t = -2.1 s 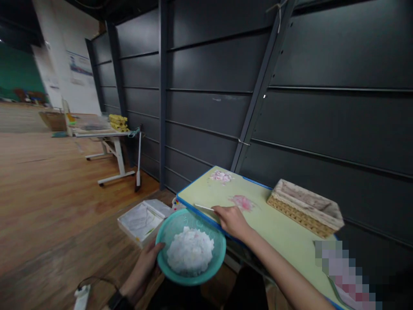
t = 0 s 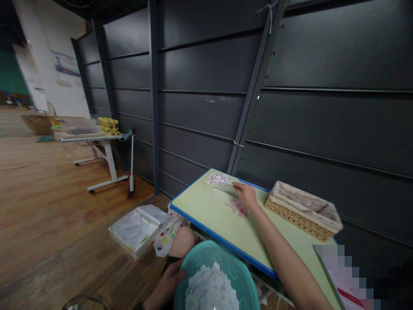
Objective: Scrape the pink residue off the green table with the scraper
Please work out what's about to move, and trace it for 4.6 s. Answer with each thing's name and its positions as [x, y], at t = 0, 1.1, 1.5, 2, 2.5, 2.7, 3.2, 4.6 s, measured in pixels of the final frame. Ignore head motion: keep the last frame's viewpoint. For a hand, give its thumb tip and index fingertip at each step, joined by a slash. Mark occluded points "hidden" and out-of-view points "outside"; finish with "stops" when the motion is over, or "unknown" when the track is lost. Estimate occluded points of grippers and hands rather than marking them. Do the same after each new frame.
teal plastic bowl of white paper scraps: [216, 281] [214, 284] [214, 282] [211, 281] [201, 265] [198, 261] [193, 256] [193, 256]
white card scraper: [226, 187] [225, 190] [226, 189] [230, 192] [228, 195] [227, 197] [227, 198] [227, 201]
left hand: [192, 273]/[198, 271] [184, 272]/[192, 265] [184, 272]/[192, 266] [180, 269]/[186, 263] unknown
right hand: [234, 187]/[231, 184] [233, 188]/[229, 185] [234, 188]/[230, 185] [236, 187]/[233, 185] [235, 192]/[234, 191] [235, 195]/[234, 194] [233, 197]/[236, 193] [232, 199]/[234, 195]

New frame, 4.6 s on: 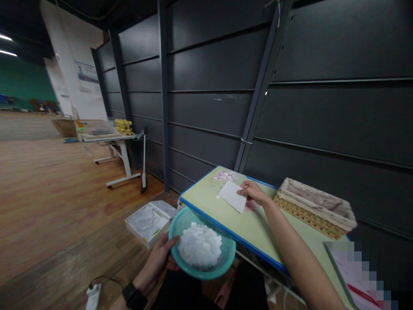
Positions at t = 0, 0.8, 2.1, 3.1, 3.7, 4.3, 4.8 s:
white card scraper: [234, 195] [239, 195] [235, 195] [226, 192] [228, 197] [227, 201] [237, 185]
right hand: [239, 194]/[241, 190] [244, 192]/[245, 189] [239, 195]/[242, 190] [232, 190]/[234, 186] [235, 193]/[235, 191] [231, 198]/[234, 195] [241, 182]/[240, 179]

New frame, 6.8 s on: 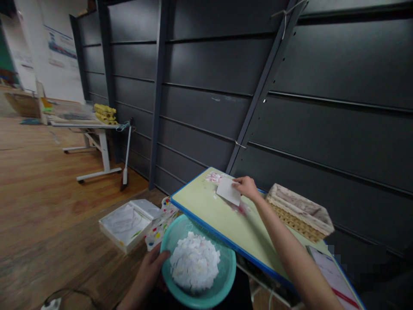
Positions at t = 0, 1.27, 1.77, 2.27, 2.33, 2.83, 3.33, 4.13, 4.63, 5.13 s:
teal plastic bowl of white paper scraps: hidden hidden [191, 249] [194, 256] stops
white card scraper: [228, 190] [221, 199] [213, 212] [231, 181] [230, 180] [225, 176] [224, 178] [226, 182] [224, 185] [222, 187]
right hand: [235, 186]/[231, 183] [229, 196]/[224, 194] [220, 206]/[215, 205] [238, 179]/[236, 177] [236, 178]/[233, 176] [231, 175]/[228, 173] [231, 176]/[228, 174] [231, 178]/[229, 176] [229, 180]/[226, 178] [227, 182]/[223, 180]

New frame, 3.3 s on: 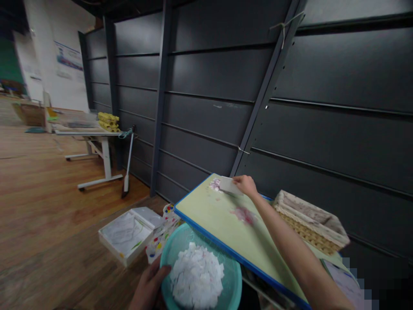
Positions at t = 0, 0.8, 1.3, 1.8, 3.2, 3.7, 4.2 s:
white card scraper: [228, 184] [230, 189] [228, 193] [227, 194] [223, 197] stops
right hand: [235, 183]/[232, 181] [236, 185]/[233, 182] [233, 187]/[230, 185] [232, 190]/[228, 187] [230, 194]/[225, 194] [232, 189]/[228, 186] [232, 192]/[228, 190]

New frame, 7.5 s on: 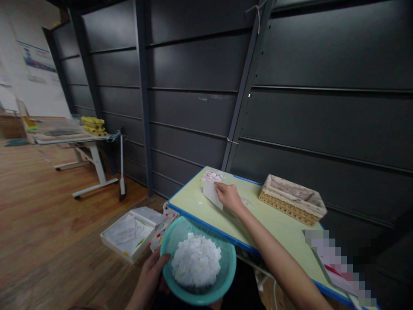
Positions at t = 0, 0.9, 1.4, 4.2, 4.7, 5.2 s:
teal plastic bowl of white paper scraps: [198, 260] [194, 257] [192, 251] hidden [194, 252] [193, 251]
white card scraper: [212, 193] [214, 201] [205, 204] [219, 197] [207, 221] [205, 176]
right hand: [217, 188]/[212, 186] [221, 196]/[217, 194] [214, 208]/[207, 206] [227, 194]/[223, 197] [222, 226]/[213, 220] [210, 175]/[208, 176]

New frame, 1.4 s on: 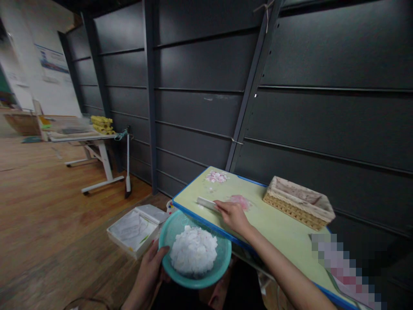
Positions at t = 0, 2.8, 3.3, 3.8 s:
white card scraper: [208, 204] [222, 197] [210, 220] [209, 176]
right hand: [218, 208]/[210, 206] [230, 195]/[227, 198] [225, 226]/[216, 220] [213, 175]/[212, 176]

